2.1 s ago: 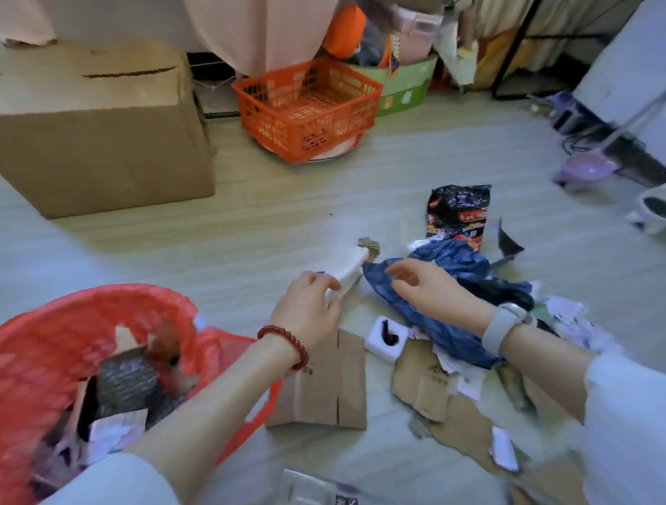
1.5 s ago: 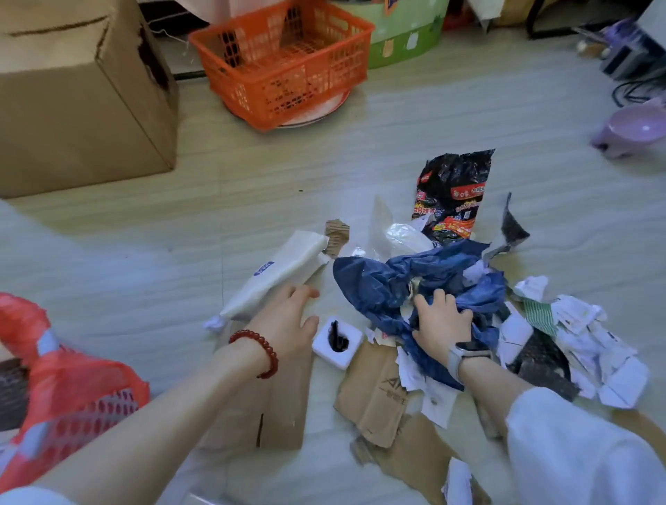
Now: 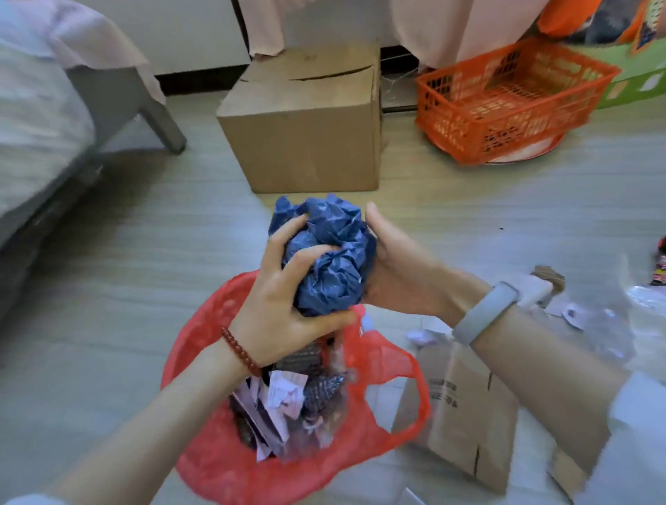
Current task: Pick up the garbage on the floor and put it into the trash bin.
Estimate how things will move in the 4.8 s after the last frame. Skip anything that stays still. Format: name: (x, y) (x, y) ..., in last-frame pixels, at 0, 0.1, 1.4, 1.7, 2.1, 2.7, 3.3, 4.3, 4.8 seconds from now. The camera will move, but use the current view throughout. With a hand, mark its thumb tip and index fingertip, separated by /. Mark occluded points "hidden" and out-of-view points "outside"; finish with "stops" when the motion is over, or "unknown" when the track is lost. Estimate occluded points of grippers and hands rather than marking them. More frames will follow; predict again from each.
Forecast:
blue plastic bag: (325, 253) (302, 278) (304, 365) stops
white foam block with black center: (525, 394) (525, 394) (525, 394) (525, 394) (532, 403) (542, 418) (548, 428) (525, 420) (560, 456)
bunch of crumpled white paper scraps: (629, 449) (629, 449) (629, 449) (629, 449) (629, 449) (649, 481) (595, 449) (656, 460) (654, 474)
left hand: (354, 310)/(343, 248) (319, 302)/(301, 282) (300, 325)/(307, 313) (445, 283)/(456, 266) (555, 407)/(575, 367) (557, 432)/(553, 410) (571, 445)/(586, 403) (569, 467)/(629, 467) (580, 465)/(571, 445)
right hand: (360, 209)/(305, 235) (333, 238)/(302, 268) (340, 301)/(332, 282) (490, 283)/(466, 282) outside outside (641, 503)/(629, 479) outside outside

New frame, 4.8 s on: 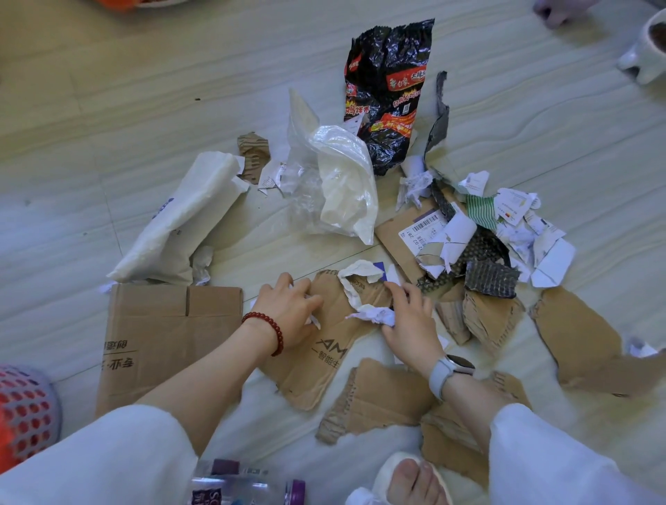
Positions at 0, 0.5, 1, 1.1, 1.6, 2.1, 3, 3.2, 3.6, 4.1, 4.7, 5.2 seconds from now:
white foam block with black center: (308, 318) (286, 306) (177, 187) outside outside stops
bunch of crumpled white paper scraps: (366, 295) (393, 284) (297, 195) (229, 179) outside outside stops
blue card: (379, 271) (379, 271) (379, 271) (379, 271) (379, 271) (379, 271) (364, 274) (363, 282) (370, 292) (420, 341) (433, 330) (478, 390)
left hand: (314, 320)/(310, 305) (300, 303)/(289, 295) (224, 194)/(208, 178) (106, 177)/(76, 155) outside outside (254, 306)/(271, 283) (251, 303)/(264, 290) (246, 308)/(263, 292) (274, 293)/(278, 290) (273, 287)/(279, 285) (275, 296)/(282, 294)
right hand: (389, 320)/(387, 280) (418, 308)/(412, 292) (327, 209)/(311, 194) (249, 186)/(223, 173) outside outside (360, 287)/(358, 291) (361, 286)/(361, 257) (357, 289)/(372, 256) (415, 326)/(419, 328) (431, 312)/(429, 289) (402, 347)/(418, 348)

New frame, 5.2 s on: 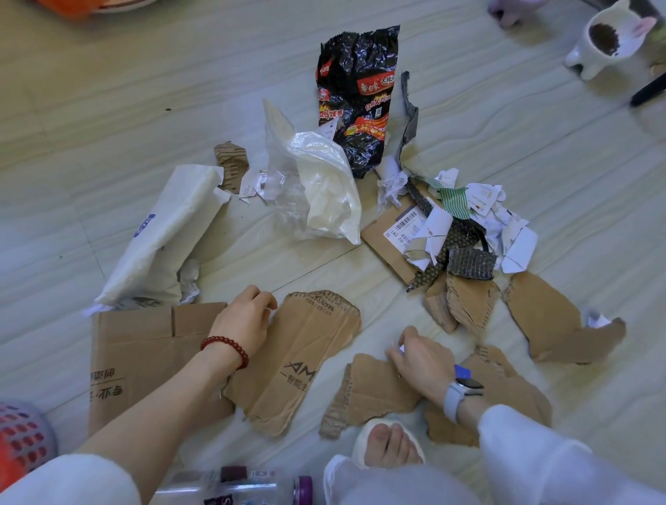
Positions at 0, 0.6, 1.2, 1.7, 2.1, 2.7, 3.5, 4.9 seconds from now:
blue card: (459, 373) (357, 312) (240, 232) hidden hidden hidden hidden hidden
white bag with blue logo: (163, 237) (185, 220) (130, 110) outside outside outside outside outside
left hand: (265, 304)/(271, 300) (177, 229)/(172, 222) outside unknown
right hand: (389, 340)/(403, 339) (330, 264)/(319, 258) (239, 172)/(222, 172) unknown

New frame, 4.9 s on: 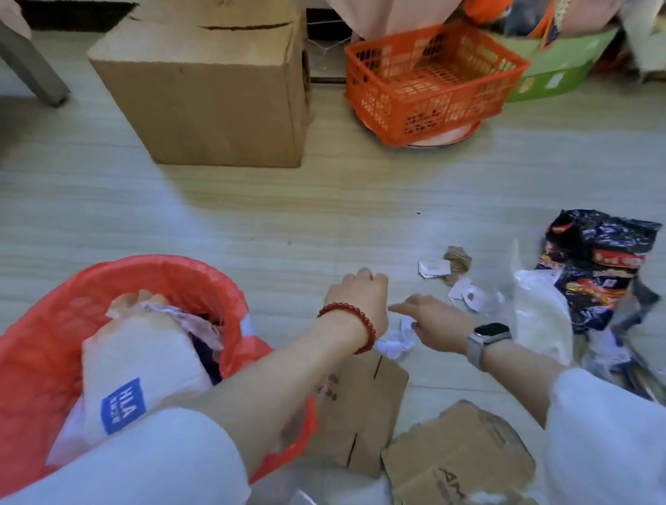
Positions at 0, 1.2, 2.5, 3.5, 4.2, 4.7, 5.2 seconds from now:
crumpled white tissue: (395, 339) (431, 325) hidden (110, 391) stops
clear plastic bag with white contents: (538, 310) (538, 303) (433, 297) (178, 363) (183, 370) (182, 375) (183, 353)
left hand: (373, 296)/(379, 278) (441, 315)/(436, 325) (441, 283)/(438, 231) (132, 388)/(118, 338) (176, 393)/(165, 350) (139, 378)/(149, 345) (349, 217)/(352, 201)
right hand: (416, 318)/(388, 300) (483, 320)/(486, 295) (450, 258)/(442, 233) (178, 408)/(161, 328) (209, 401)/(169, 358) (186, 387)/(186, 382) (387, 236)/(370, 243)

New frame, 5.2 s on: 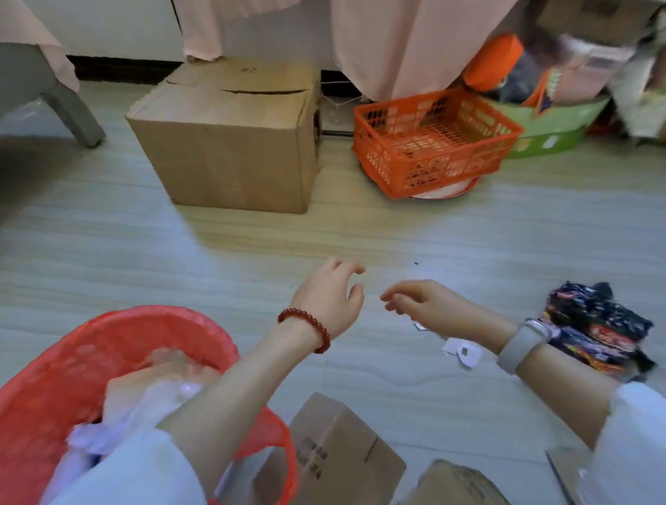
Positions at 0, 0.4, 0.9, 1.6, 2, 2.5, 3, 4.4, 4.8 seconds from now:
torn white label scraps: (460, 350) (460, 350) (461, 343) (479, 364) (475, 363) (346, 289) (173, 465) hidden hidden
small brown cardboard scrap: (469, 318) (469, 318) (456, 347) (499, 388) (491, 401) (465, 386) stops
trash bin with red liner: (120, 411) (120, 411) (120, 411) (120, 411) (120, 411) (120, 411) (173, 418) (448, 267) (448, 267)
black and red noodle wrapper: (593, 328) (593, 328) (593, 328) (593, 328) (593, 328) (593, 328) (593, 328) (593, 328) (606, 346)
left hand: (357, 277)/(362, 261) (439, 376)/(431, 329) (425, 408)/(422, 347) (471, 376)/(438, 335) (464, 361)/(465, 364) (320, 292)/(335, 278) (134, 421)/(136, 394) (631, 391)/(646, 381) (577, 349)/(564, 312)
right hand: (393, 296)/(376, 300) (499, 354)/(486, 320) (480, 356)/(451, 334) (483, 365)/(490, 377) (476, 379)/(471, 363) (416, 337)/(407, 326) (262, 373)/(260, 374) (633, 356)/(625, 341) (630, 367)/(657, 334)

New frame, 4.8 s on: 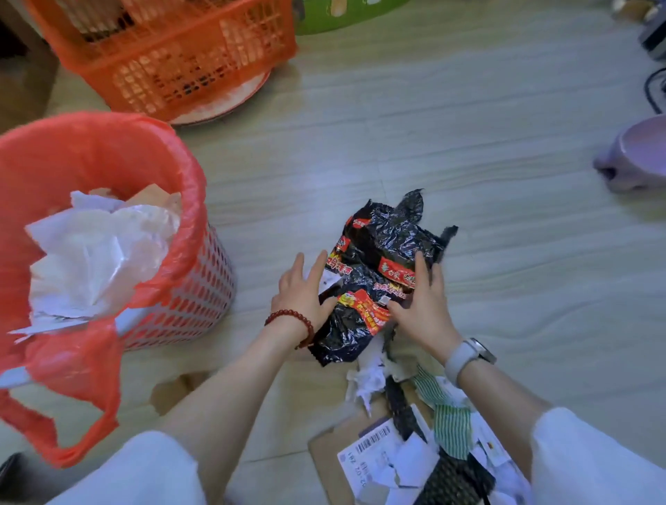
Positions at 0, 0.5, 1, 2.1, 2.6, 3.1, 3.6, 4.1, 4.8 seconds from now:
black and red noodle wrapper: (369, 281) (322, 283) (310, 294) stops
black bubble wrap strip: (445, 239) (402, 300) (492, 320) (239, 243) (127, 194) (51, 217) (110, 266) (73, 273) (31, 295)
small white paper scrap: (328, 279) (310, 282) (369, 306) (206, 292) (144, 148) hidden hidden hidden (33, 291)
left hand: (334, 295)/(322, 251) (311, 287)/(307, 250) (347, 311)/(386, 283) (264, 220)/(275, 208) (151, 182)/(128, 149) (37, 208)/(79, 177) (160, 294)/(171, 247) (123, 294)/(161, 272) (191, 216)/(216, 182)
right hand: (390, 301)/(419, 250) (431, 329)/(415, 290) (513, 337)/(492, 310) (277, 271)/(285, 249) (251, 301)/(239, 265) (111, 218)/(102, 210) (122, 268)/(142, 264) (152, 273)/(151, 250) (320, 255)/(340, 221)

